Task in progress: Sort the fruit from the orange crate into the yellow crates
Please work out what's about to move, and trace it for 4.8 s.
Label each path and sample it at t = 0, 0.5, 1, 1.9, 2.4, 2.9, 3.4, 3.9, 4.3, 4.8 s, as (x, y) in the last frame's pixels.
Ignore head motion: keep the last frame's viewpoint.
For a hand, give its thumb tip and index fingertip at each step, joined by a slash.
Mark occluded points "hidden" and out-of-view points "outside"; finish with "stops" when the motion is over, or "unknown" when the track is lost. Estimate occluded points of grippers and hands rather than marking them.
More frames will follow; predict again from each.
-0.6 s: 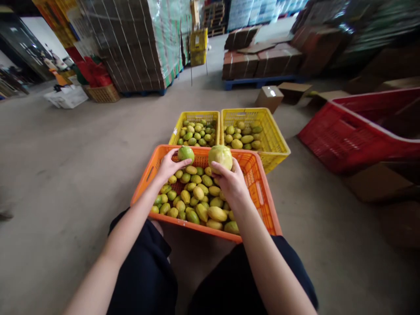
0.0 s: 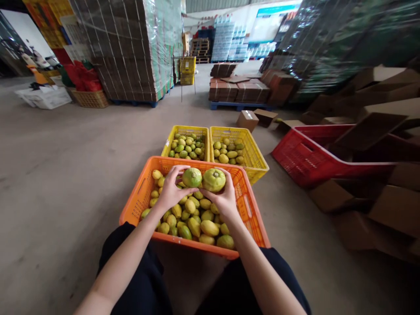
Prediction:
light green fruit: (192, 178) (196, 177) (193, 178) (187, 179) (183, 180) (184, 179) (181, 179) (179, 182) (183, 186) (185, 193)
large bumpy yellow-green fruit: (214, 179) (218, 180) (215, 181) (209, 182) (210, 183) (206, 180) (205, 181) (204, 184) (210, 193) (213, 198)
left hand: (198, 189)/(190, 170) (202, 188)/(197, 169) (195, 174)/(196, 173) (182, 171)/(189, 171) (180, 169)/(190, 171) (179, 168)/(190, 168) (178, 170)/(185, 169) (178, 171)/(184, 171) (183, 173)/(188, 178) (189, 177)/(194, 187)
right hand: (201, 188)/(215, 171) (205, 188)/(219, 171) (207, 183)/(216, 172) (211, 179)/(206, 175) (216, 173)/(208, 174) (198, 190)/(205, 175) (197, 189)/(204, 176) (208, 176)/(205, 174) (218, 177)/(209, 183) (219, 181)/(208, 186)

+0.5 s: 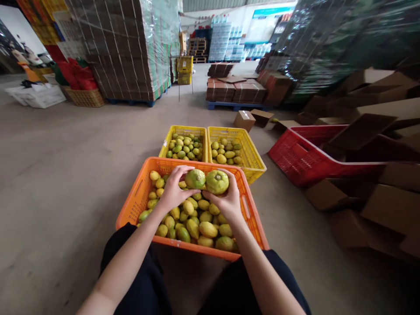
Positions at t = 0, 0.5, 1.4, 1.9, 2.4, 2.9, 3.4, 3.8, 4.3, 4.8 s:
light green fruit: (195, 179) (192, 180) (185, 180) (181, 182) (182, 180) (179, 181) (177, 183) (181, 189) (183, 196) (186, 185)
large bumpy yellow-green fruit: (217, 182) (214, 183) (208, 184) (208, 185) (205, 182) (204, 183) (203, 186) (209, 196) (212, 200) (210, 190)
left hand: (201, 190)/(195, 170) (194, 175)/(194, 174) (180, 172)/(187, 172) (178, 170)/(188, 172) (177, 169)/(188, 170) (175, 172)/(183, 170) (176, 172)/(183, 172) (181, 175)/(187, 180) (187, 179)/(192, 189) (184, 171)/(187, 175)
right hand: (204, 190)/(217, 172) (206, 185)/(215, 173) (210, 181)/(205, 177) (214, 175)/(207, 176) (197, 193)/(203, 177) (196, 192)/(202, 177) (207, 178)/(203, 176) (217, 180)/(207, 185) (218, 183)/(207, 189) (218, 175)/(213, 178)

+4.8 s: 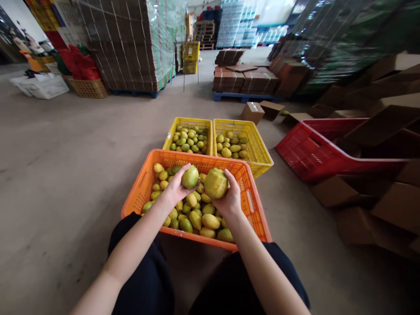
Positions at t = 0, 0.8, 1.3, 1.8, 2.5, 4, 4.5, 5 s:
light green fruit: (190, 178) (183, 173) (183, 180) (186, 178) (182, 172) hidden hidden hidden
large bumpy yellow-green fruit: (216, 184) (216, 187) (215, 189) (212, 187) (229, 181) (246, 177) (208, 201) (247, 138)
left hand: (189, 164)/(192, 167) (176, 161)/(185, 163) (185, 163)/(190, 171) (182, 164)/(190, 165) (177, 162)/(182, 155) (181, 137)/(175, 131) (168, 198)/(175, 192) (165, 194)/(166, 191)

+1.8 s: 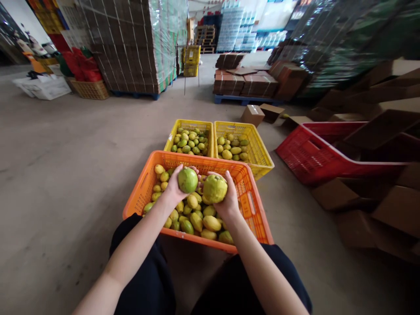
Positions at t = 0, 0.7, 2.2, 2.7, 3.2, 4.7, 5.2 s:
large bumpy yellow-green fruit: (215, 188) (231, 183) (248, 179) (209, 202) (249, 141) hidden hidden
dark green fruit: hidden hidden hidden hidden hidden (162, 205) (235, 199)
left hand: (185, 165)/(192, 167) (180, 164)/(184, 157) (183, 139)/(177, 133) (170, 199)/(176, 194) (166, 195)/(168, 192) (171, 204)/(166, 203) (210, 174)/(216, 193)
right hand: (223, 170)/(211, 173) (240, 171)/(229, 165) (261, 170)/(254, 164) (211, 194)/(206, 194) (236, 165)/(230, 166) (253, 185)/(256, 183) (235, 184)/(233, 184)

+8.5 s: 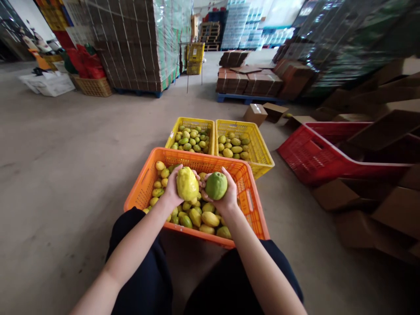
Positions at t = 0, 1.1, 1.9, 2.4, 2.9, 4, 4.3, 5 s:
dark green fruit: (216, 186) (179, 170) (183, 171) (185, 172) (182, 175) (181, 183) (180, 173) (182, 173)
large ridged yellow fruit: (187, 184) (180, 195) (201, 178) (211, 175) (214, 178) (208, 185) (214, 175) (205, 175)
left hand: (183, 166)/(193, 170) (169, 164)/(181, 160) unknown
right hand: (220, 166)/(210, 176) (175, 206)/(175, 183) (191, 187)/(209, 170) (212, 169)/(212, 166) (220, 168)/(210, 168) (214, 167)/(205, 169) (220, 167)/(211, 162) (214, 167)/(205, 163)

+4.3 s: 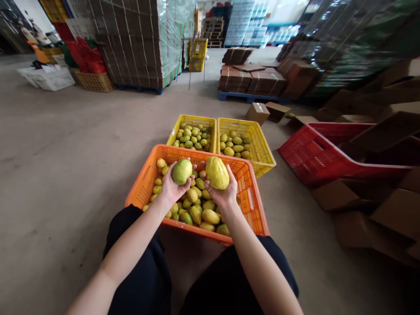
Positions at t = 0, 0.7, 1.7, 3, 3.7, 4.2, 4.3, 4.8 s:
dark green fruit: (182, 171) (184, 170) (182, 190) (192, 235) hidden hidden hidden hidden
large ridged yellow fruit: (217, 173) (208, 173) (215, 194) (250, 177) (221, 196) (240, 150) (244, 141) (244, 141)
left hand: (178, 164)/(188, 160) (178, 167)/(184, 160) (183, 168)/(181, 182) (201, 204)/(205, 211) (181, 202)/(176, 198) (169, 196)/(169, 189) (168, 196)/(169, 189) (177, 199)/(183, 197)
right hand: (224, 165)/(214, 160) (217, 165)/(208, 161) (221, 180)/(214, 182) (260, 173)/(254, 165) (224, 188)/(220, 187) unknown

